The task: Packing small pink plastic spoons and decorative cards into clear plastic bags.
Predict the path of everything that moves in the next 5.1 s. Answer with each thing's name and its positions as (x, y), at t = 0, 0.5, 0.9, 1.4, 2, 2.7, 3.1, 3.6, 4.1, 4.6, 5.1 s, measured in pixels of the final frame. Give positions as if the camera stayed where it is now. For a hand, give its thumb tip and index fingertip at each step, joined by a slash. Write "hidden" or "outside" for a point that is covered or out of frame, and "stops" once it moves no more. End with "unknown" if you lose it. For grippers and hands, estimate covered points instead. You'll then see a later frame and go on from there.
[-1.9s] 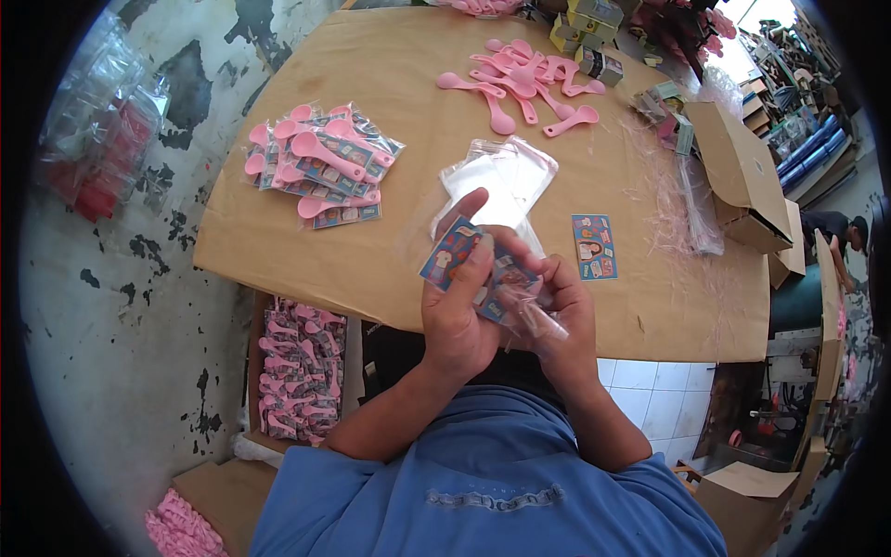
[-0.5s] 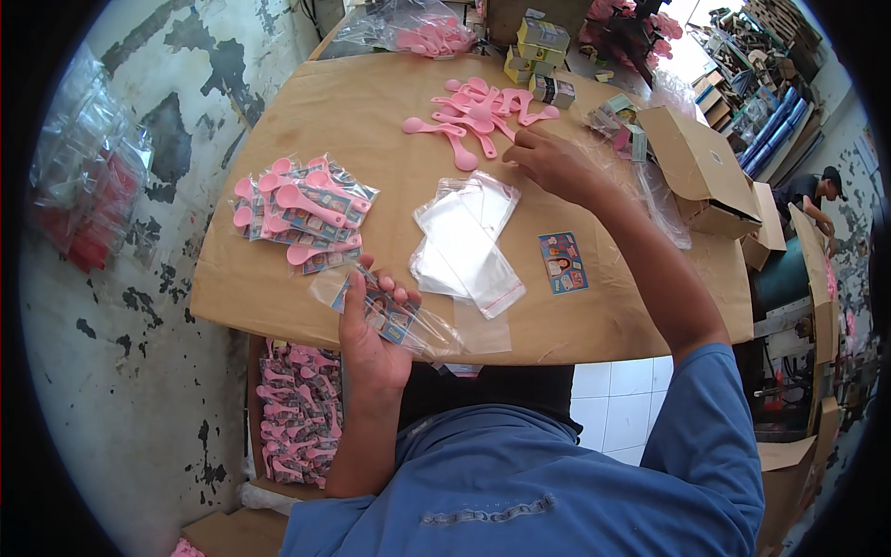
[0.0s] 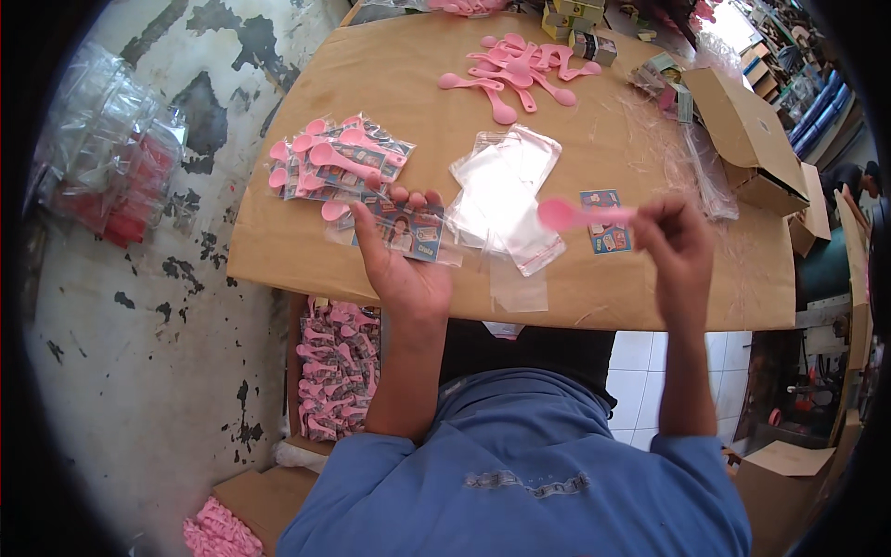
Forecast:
blue illustrated card: (401, 231) (490, 261) (517, 265) (508, 254) (517, 254) (519, 279) (529, 286) (533, 287) (520, 272) (533, 277) (541, 283)
clear plastic bag: (415, 234) (507, 265) (540, 279) (516, 266) (530, 277) (520, 262) (532, 263) (537, 268) (520, 272) (533, 277) (542, 283)
pink plastic spoon: (585, 214) (509, 258) (522, 246) (500, 236) (515, 234) (510, 321) (513, 318) (516, 314) (519, 310) (532, 320) (543, 319)
left hand: (354, 205)/(381, 178) (436, 216)/(474, 185) (504, 218)/(527, 191) (502, 217)/(525, 192) (510, 205)/(549, 196) (528, 247)/(523, 202) (541, 266)/(531, 200) (544, 262)/(532, 215) (517, 238)/(523, 226) (511, 248)/(513, 227) (504, 267)/(505, 254)
right hand: (640, 219)/(644, 214) (563, 291)/(569, 281) (565, 293)/(575, 266) (549, 284)/(578, 244) (549, 274)/(527, 255) (576, 232)/(594, 194) (555, 223)/(558, 201) (651, 188)/(660, 179) (563, 245)/(553, 237) (567, 245)/(561, 235) (574, 264)/(570, 259)

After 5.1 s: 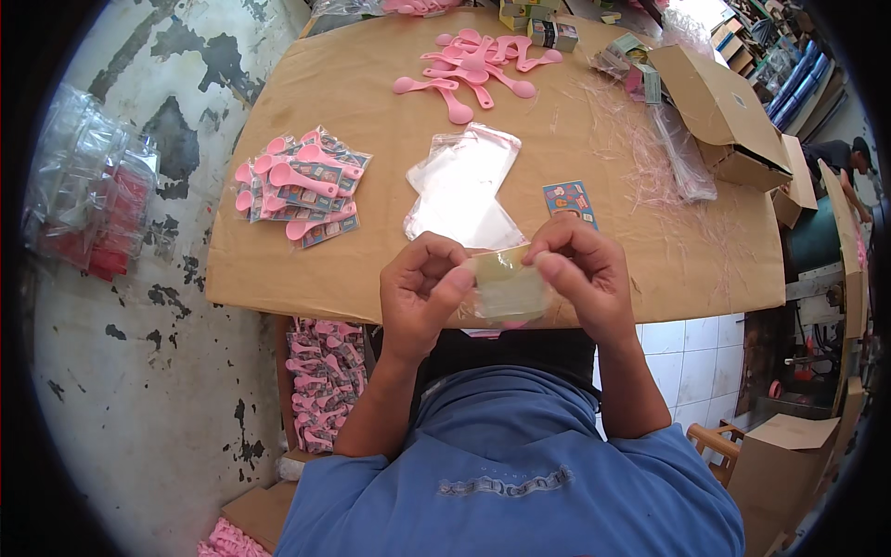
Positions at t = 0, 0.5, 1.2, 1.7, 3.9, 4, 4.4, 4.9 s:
blue illustrated card: (507, 284) (456, 245) (362, 170) stops
clear plastic bag: (507, 284) (456, 245) (357, 167) stops
pink plastic spoon: (510, 322) (437, 247) (351, 160) stops
blue illustrated card: (568, 205) (568, 205) (568, 205) (568, 205) (512, 255) (513, 256) (493, 236) (471, 248)
left hand: (466, 271)/(465, 258) (442, 265)/(433, 231) (434, 258)/(439, 245) (472, 246)/(489, 253) (485, 240)/(488, 219) (487, 241)/(489, 221) (511, 260)/(511, 235) (443, 227)/(476, 198)
right hand: (538, 263)/(533, 257) (513, 272)/(516, 236) (514, 251)/(517, 243) (517, 248)/(515, 239) (539, 254)/(533, 246) (540, 254)/(533, 244) (533, 244)/(545, 222) (523, 253)/(522, 239)

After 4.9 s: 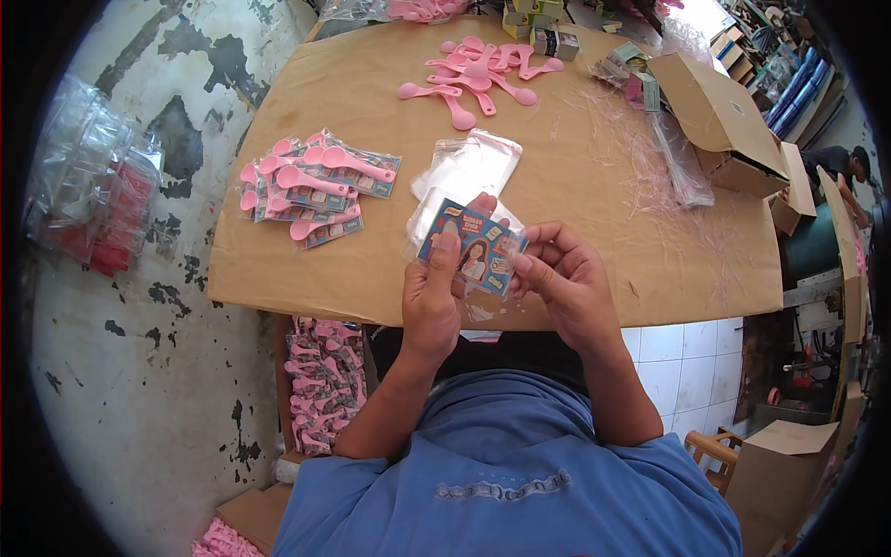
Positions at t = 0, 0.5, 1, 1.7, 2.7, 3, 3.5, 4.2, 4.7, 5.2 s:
blue illustrated card: (473, 248) (478, 246) (459, 263) (355, 264) (309, 255) (357, 247) (421, 256) (452, 257) (506, 271) (494, 292)
clear plastic bag: (471, 245) (471, 246) (471, 273) (368, 269) (323, 256) (370, 250) (449, 271) (469, 285) (506, 265) (498, 271)
pink plastic spoon: (427, 91) (427, 91) (427, 91) (427, 91) (468, 202) (451, 277) (415, 242) (447, 243) (520, 228) (508, 258)
left hand: (446, 229)/(477, 202) (482, 245)/(493, 207) (462, 241)/(441, 179) (334, 234)/(350, 211) (262, 252)/(282, 205) (307, 236)/(338, 189) (378, 219)/(423, 187) (442, 213)/(476, 192) (462, 237)/(489, 204) (502, 268)/(494, 216)
right hand: (523, 256)/(522, 242) (512, 257)/(508, 245) (487, 277)/(500, 281) (512, 202)/(516, 190) (511, 218)/(509, 206) (508, 288)/(502, 275) (472, 282)/(489, 256) (517, 272)/(495, 252) (519, 267)/(531, 201) (543, 234)/(558, 199)

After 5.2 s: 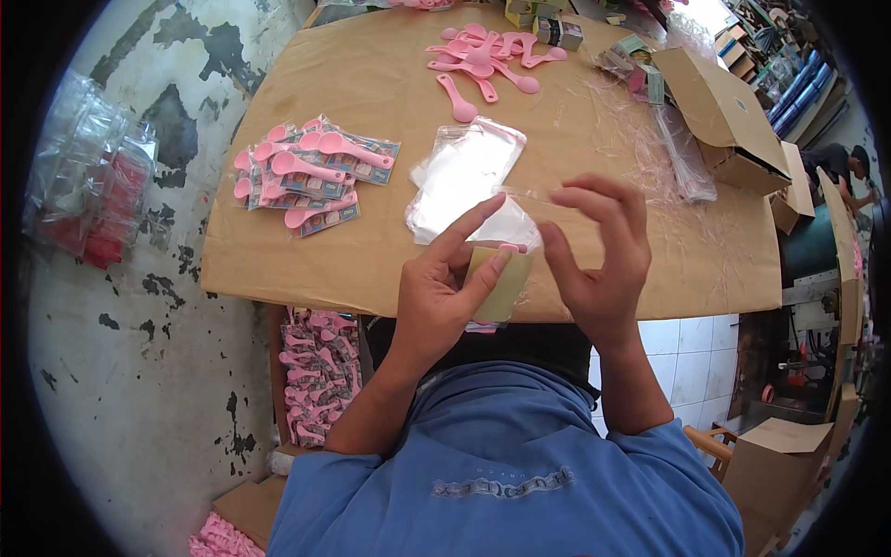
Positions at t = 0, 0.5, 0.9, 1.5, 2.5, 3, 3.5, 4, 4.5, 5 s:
blue illustrated card: (497, 283) (512, 292) (506, 289) (497, 274) (506, 290) (488, 277) (333, 175) (330, 173) hidden hidden
clear plastic bag: (501, 260) (515, 269) (510, 275) (498, 273) (506, 286) (488, 275) (329, 170) (326, 168) hidden hidden
pink plastic spoon: (512, 248) (516, 253) (518, 257) (505, 236) (504, 258) (485, 267) (327, 162) (323, 161) hidden hidden
pile of bagged pink spoons: (302, 174) (302, 174) (302, 174) (302, 174) (302, 174) (302, 174) (302, 174) (302, 174) (295, 178) (297, 214)
left hand: (505, 258)/(497, 204) (518, 274)/(511, 206) (514, 272)/(511, 227) (488, 244)/(495, 226) (483, 280)/(465, 220) (463, 295)/(476, 258) (311, 206)/(325, 170) (292, 228)/(287, 195) (269, 252)/(217, 285) (266, 270)/(268, 250)
right hand: (549, 224)/(565, 188) (540, 217)/(544, 201) (639, 174)/(647, 166) (529, 243)/(522, 235) (530, 272)/(533, 222) (574, 248)/(577, 218) (663, 180)/(664, 159) (588, 139)/(595, 137) (328, 212)/(291, 134) (289, 254)/(259, 196)

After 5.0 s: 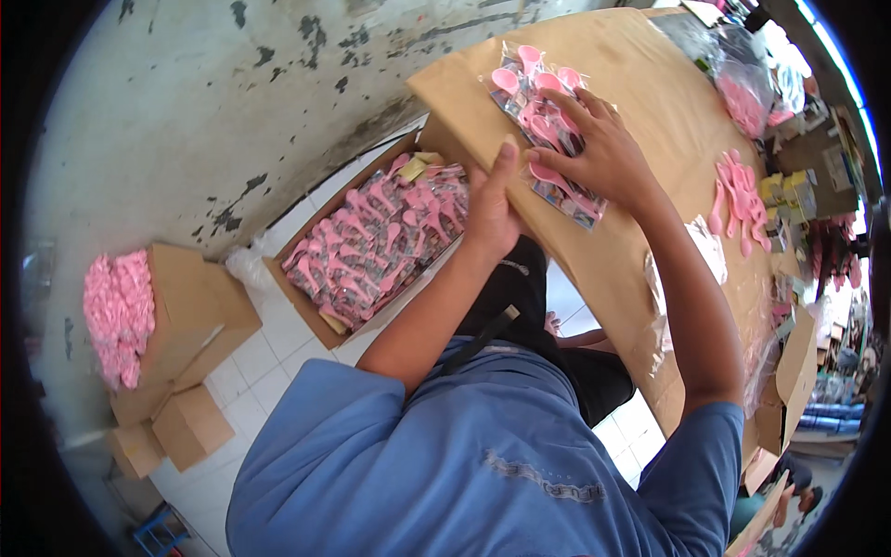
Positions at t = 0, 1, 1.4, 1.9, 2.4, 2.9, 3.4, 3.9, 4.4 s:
pile of bagged pink spoons: (548, 132) (361, 188) (358, 245) hidden hidden hidden hidden hidden hidden
left hand: (504, 145)/(499, 126) (304, 226)/(331, 187) (348, 261)/(355, 255) (372, 265)/(355, 256) (424, 258)/(422, 225) (422, 257)/(419, 252) (436, 243)/(436, 232) (496, 283)/(500, 245) (492, 275)/(493, 246)
right hand: (535, 158)/(552, 89) (330, 248)/(305, 200) (353, 227)/(340, 193) (469, 159)/(488, 153) (669, 266)/(675, 273) (700, 345)/(699, 344) (758, 320)/(762, 323) (773, 240)/(780, 229) (778, 233)/(794, 222)

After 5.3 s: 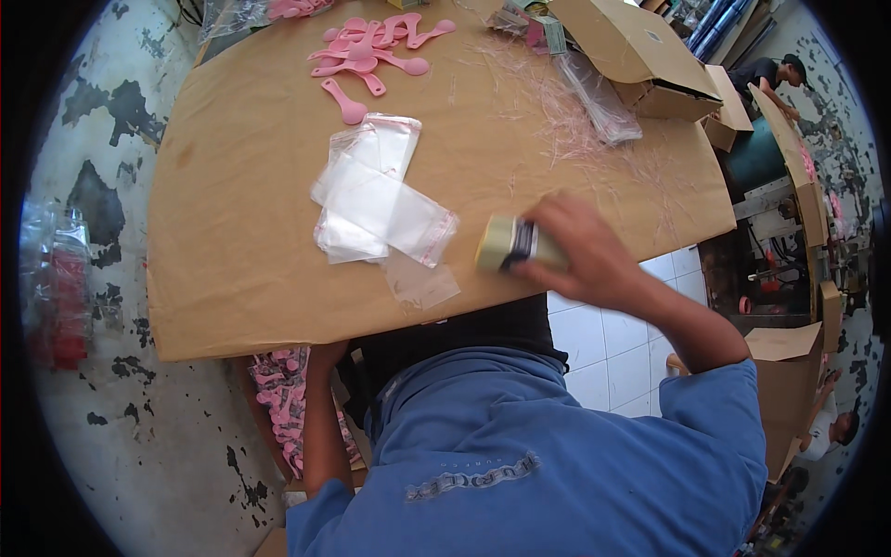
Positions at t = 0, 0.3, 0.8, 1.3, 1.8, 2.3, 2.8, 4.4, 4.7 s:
banded stack of cards: (519, 246) (557, 109) (486, 72) (458, 65) (506, 104) (553, 115) (601, 92) (418, 250) (412, 296)
heap of thin pink plastic strips: (568, 125) (531, 74) (563, 87) (548, 71) (523, 61) (534, 69) (552, 101) stops
left hand: (349, 320)/(345, 308) (349, 320)/(342, 307) (351, 315)/(342, 304) (353, 314)/(341, 300) (350, 316)/(339, 301) (353, 321)/(344, 307) (357, 356)/(338, 327) (323, 208)/(379, 196) (318, 206)/(400, 234)
right hand: (528, 270)/(527, 230) (552, 127)/(570, 101) (474, 80)/(498, 59) (452, 75)/(475, 56) (505, 119)/(519, 95) (546, 133)/(557, 111) (603, 88)/(606, 79) (443, 290)/(447, 199) (444, 346)/(435, 247)

